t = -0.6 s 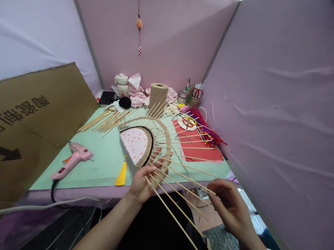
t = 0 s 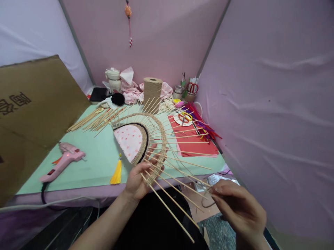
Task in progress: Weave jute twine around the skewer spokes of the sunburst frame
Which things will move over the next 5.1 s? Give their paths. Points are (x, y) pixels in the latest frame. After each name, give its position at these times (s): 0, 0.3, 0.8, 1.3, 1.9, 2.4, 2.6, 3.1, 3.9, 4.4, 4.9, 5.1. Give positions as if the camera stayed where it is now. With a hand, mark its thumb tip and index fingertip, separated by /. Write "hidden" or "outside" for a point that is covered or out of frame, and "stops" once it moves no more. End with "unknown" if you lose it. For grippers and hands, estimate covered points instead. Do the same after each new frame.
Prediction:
sunburst skewer frame with pink center: (144, 139) (143, 138) (144, 140) (145, 139) (143, 138) (143, 137) (143, 137) (147, 137) (102, 75) (68, 66) (93, 69) (103, 73)
jute twine strand: (197, 182) (177, 169) (176, 172) (175, 168) (178, 170) (194, 184) (196, 184) (172, 217) (167, 169) (161, 150) (159, 155) (162, 154)
left hand: (152, 164)/(153, 145) (153, 164)/(154, 144) (154, 162)/(154, 143) (154, 161)/(154, 143) (154, 159)/(153, 142) (155, 159)/(153, 141) (154, 158)/(153, 141) (162, 156)/(158, 138) (171, 127)/(166, 109) (154, 111)/(150, 101) (159, 111)/(156, 103) (161, 111)/(159, 106)
right hand: (213, 196)/(217, 193) (178, 194)/(172, 192) (157, 200)/(147, 199) (164, 197)/(155, 197) (186, 193)/(180, 190) (210, 202)/(206, 201) (211, 205)/(210, 203) (159, 202)/(155, 200) (161, 166)/(159, 167) (160, 146)/(158, 145) (156, 151)/(154, 150) (160, 151)/(157, 150)

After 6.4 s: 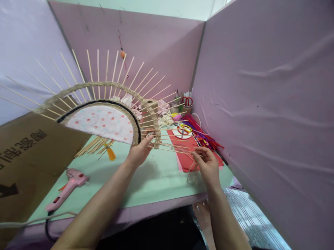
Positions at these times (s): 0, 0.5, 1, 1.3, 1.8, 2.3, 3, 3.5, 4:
sunburst skewer frame with pink center: (104, 108) (103, 107) (110, 106) (124, 118) (133, 137) (126, 134) (125, 139) (124, 140) (126, 145)
jute twine strand: (192, 158) (159, 159) (176, 165) (177, 165) (171, 159) (159, 176) (149, 184) (144, 195) (140, 205)
left hand: (154, 135)/(147, 120) (161, 127)/(160, 122) (159, 134)/(161, 131) (159, 147)/(163, 139) (159, 160)/(162, 155) (152, 151)/(154, 149) (147, 159)/(152, 156) (138, 163)/(148, 145) (138, 167)/(142, 150)
right hand: (193, 153)/(195, 150) (158, 171)/(152, 168) (176, 155)/(172, 153) (177, 150)/(175, 148) (164, 153)/(163, 154) (168, 168)/(169, 160) (150, 175)/(149, 175) (142, 179)/(143, 179) (137, 180)/(138, 162)

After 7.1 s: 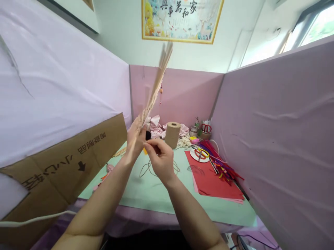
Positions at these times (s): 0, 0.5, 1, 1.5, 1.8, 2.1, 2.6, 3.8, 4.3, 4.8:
sunburst skewer frame with pink center: (149, 108) (153, 139) (154, 143) (155, 145) stops
jute twine strand: (150, 167) (159, 169) (165, 178) (164, 178) (162, 177) (162, 177) (164, 176) (171, 180) stops
pink hot glue gun: (108, 172) (108, 172) (108, 172) (108, 172) (108, 172) (111, 173) (127, 170) (152, 172) stops
left hand: (147, 125)/(144, 115) (149, 153)/(154, 139) (153, 155)/(157, 144) (154, 156)/(158, 146) (145, 166)/(149, 151) (115, 180)/(111, 172) (121, 178)/(123, 176) (155, 181)/(156, 186) stops
right hand: (146, 144)/(144, 147) (162, 158)/(161, 162) (165, 168)/(162, 168) (168, 170)/(171, 167) (171, 167)/(170, 171) (171, 168)/(171, 170) (174, 167)/(175, 171) stops

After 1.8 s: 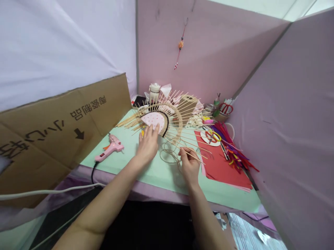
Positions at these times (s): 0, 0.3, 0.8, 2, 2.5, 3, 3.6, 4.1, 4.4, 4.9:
jute twine strand: (171, 156) (171, 156) (172, 155) (181, 160) (181, 160) (181, 160) (181, 160) (180, 160) (180, 160) (174, 156)
pink hot glue gun: (111, 149) (113, 146) (133, 146) (163, 152) (163, 152) (162, 153) (162, 153) (162, 154) (164, 155) (133, 144)
left hand: (152, 141)/(157, 125) (118, 152)/(113, 143) (125, 153)/(127, 149) (164, 160)/(163, 164) (163, 160)/(164, 164) (164, 160)/(164, 164) (165, 161)/(163, 166) (165, 162)/(163, 166) (166, 163)/(164, 165) (132, 154)/(130, 146)

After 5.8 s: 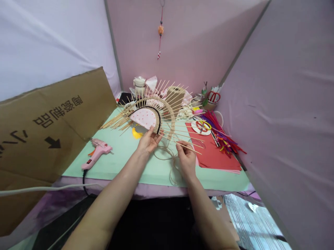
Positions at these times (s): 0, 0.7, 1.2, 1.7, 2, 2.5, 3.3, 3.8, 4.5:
jute twine strand: (168, 153) (168, 154) (167, 154) (169, 155) (169, 154) (170, 154) (170, 154) (174, 154) (176, 154)
left hand: (154, 126)/(155, 127) (155, 128)/(156, 127) (155, 127)/(157, 126) (155, 127)/(158, 126) (157, 130)/(159, 128) (157, 132)/(160, 130) (158, 132)/(161, 131) (171, 140)/(172, 141) (170, 144)/(171, 145)
right hand: (178, 144)/(178, 143) (174, 145)/(172, 148) (171, 146)/(170, 150) (174, 145)/(173, 149) (177, 141)/(176, 143) (177, 142)/(176, 142) (177, 144)/(179, 136) stops

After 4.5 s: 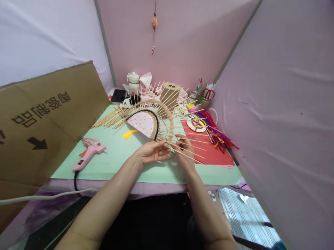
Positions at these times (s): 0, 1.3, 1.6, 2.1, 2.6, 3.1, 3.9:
jute twine strand: (171, 152) (172, 151) (172, 152) (172, 151) (177, 149) (184, 149) (185, 151)
left hand: (166, 142)/(167, 143) (166, 147)/(166, 145) (169, 149)/(167, 146) (169, 150)/(169, 145) unknown
right hand: (171, 142)/(175, 136) (173, 143)/(176, 138) (173, 143)/(176, 138) (172, 144)/(175, 138) (183, 148)/(184, 144) (201, 155)/(202, 157) (203, 157)/(203, 160)

